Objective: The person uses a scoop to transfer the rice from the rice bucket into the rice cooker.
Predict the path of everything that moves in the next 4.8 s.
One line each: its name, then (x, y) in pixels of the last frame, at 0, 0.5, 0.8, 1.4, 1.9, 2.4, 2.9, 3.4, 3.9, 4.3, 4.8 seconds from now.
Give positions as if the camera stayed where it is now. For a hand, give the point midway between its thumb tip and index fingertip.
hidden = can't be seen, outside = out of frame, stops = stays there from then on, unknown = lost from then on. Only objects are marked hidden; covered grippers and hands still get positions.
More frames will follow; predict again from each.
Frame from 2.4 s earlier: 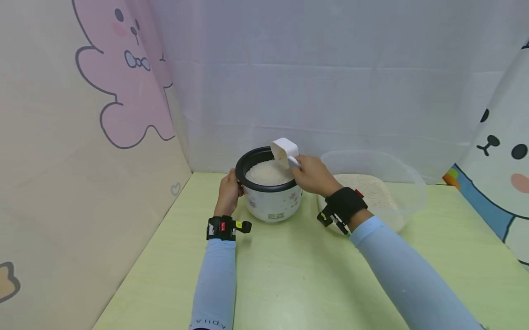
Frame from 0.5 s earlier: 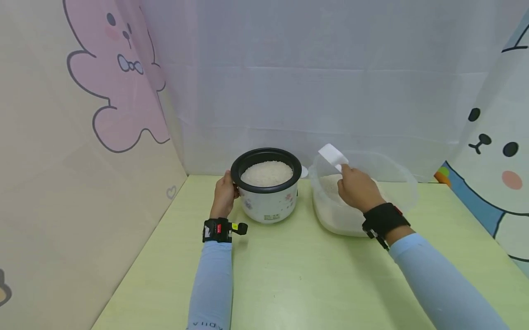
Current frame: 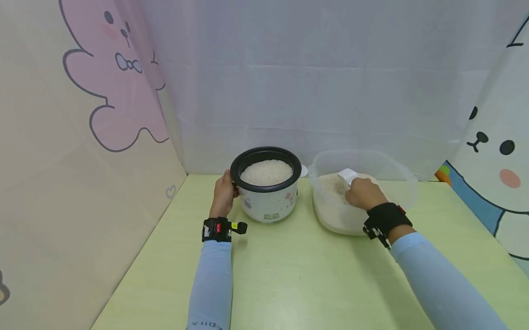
white plastic rice scoop: (350, 178) (343, 188) (338, 191) (335, 195) (338, 194) (339, 187) (341, 174) (347, 168) (336, 152) (310, 148) (298, 150)
right hand: (351, 193) (349, 199) (346, 200) (347, 202) (343, 197) (345, 190) (350, 180) (355, 174) (343, 159) (318, 161) (306, 164)

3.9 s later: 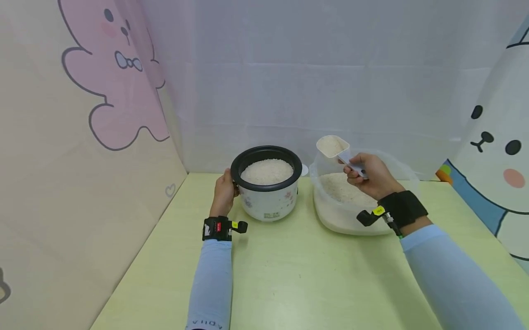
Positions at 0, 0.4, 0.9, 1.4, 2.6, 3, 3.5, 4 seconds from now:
white plastic rice scoop: (337, 151) (310, 148) (299, 149) (296, 149) (289, 152) (290, 153) (288, 153) (284, 153)
right hand: (344, 159) (319, 161) (306, 163) (302, 166) (294, 168) (295, 168) (293, 167) (290, 168)

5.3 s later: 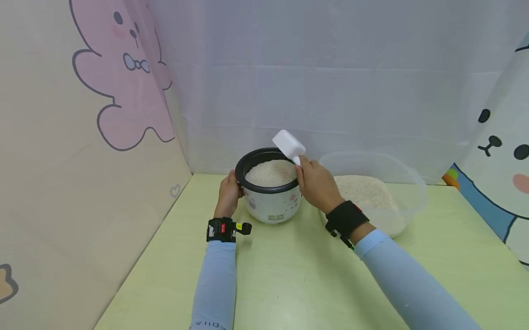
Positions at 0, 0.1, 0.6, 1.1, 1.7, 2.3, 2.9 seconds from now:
white plastic rice scoop: (291, 148) (290, 149) (302, 150) (314, 173) (311, 216) stops
right hand: (296, 166) (297, 168) (303, 171) (313, 193) (304, 232) (309, 233) (310, 237)

